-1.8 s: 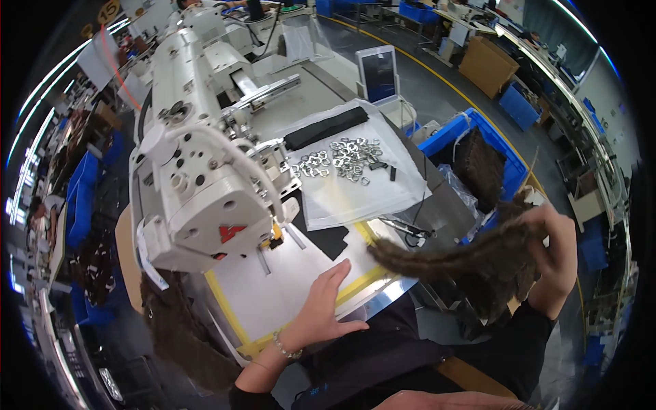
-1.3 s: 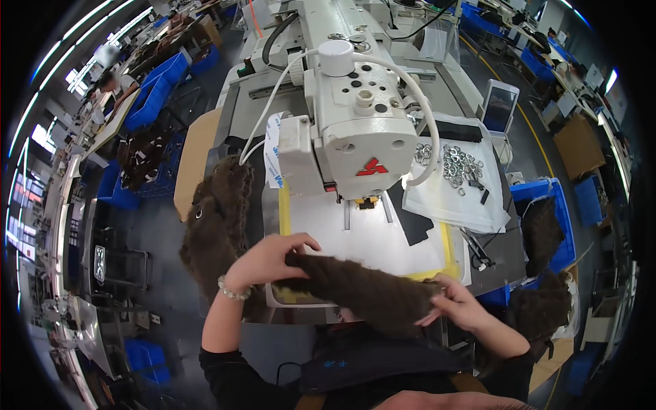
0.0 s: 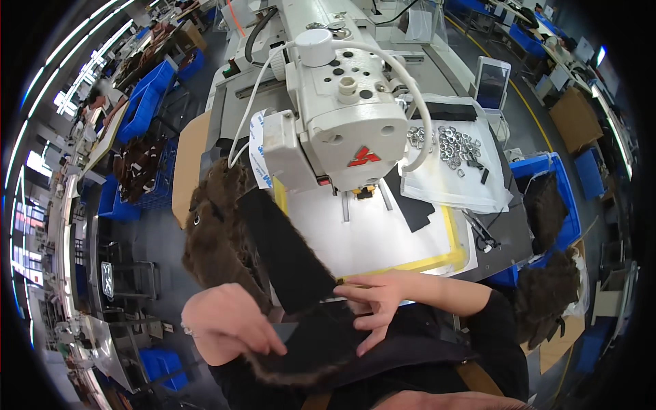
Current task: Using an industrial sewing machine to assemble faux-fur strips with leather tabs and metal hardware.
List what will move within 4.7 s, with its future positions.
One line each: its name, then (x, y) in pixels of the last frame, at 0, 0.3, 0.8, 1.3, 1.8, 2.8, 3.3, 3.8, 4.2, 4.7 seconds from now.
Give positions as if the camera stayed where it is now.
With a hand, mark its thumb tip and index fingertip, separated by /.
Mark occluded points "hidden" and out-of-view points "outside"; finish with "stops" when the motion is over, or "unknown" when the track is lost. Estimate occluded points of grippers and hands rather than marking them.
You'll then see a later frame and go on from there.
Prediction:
brown faux-fur strip with black backing: (308, 354) (355, 280) (381, 284) (384, 291) (381, 297) (382, 294) (387, 296) (382, 264) stops
left hand: (265, 342)/(271, 344) (338, 241)/(337, 221) (308, 277)/(309, 245) (354, 281)/(376, 265) (367, 278)/(372, 267) (363, 277)/(365, 270) (365, 281)/(370, 269) (359, 222)/(363, 213) (355, 223)/(360, 213) (353, 218)/(358, 209)
right hand: (350, 294)/(350, 338) (370, 293)/(350, 290) (404, 301)/(376, 280) (413, 291)/(386, 271) (387, 275)/(373, 256) (390, 279)/(379, 265) (390, 278)/(381, 263) (381, 223)/(377, 214) (380, 221)/(378, 215) (381, 216)/(379, 212)

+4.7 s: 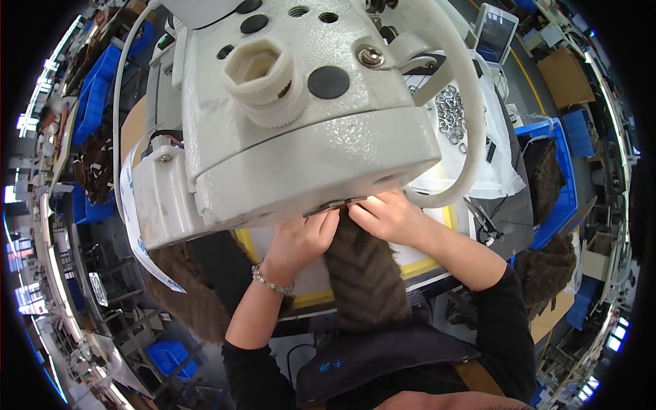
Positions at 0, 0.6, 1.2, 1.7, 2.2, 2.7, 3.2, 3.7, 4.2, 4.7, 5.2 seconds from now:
right hand: (361, 209)/(358, 206) (365, 204)/(365, 204) (362, 203)/(362, 201) (360, 205)/(359, 202) (366, 198)/(358, 189) (368, 205)/(364, 198) (371, 205)/(367, 200) (372, 207)/(356, 192) (370, 199)/(362, 193) (370, 202)/(365, 196) (375, 204)/(360, 193)

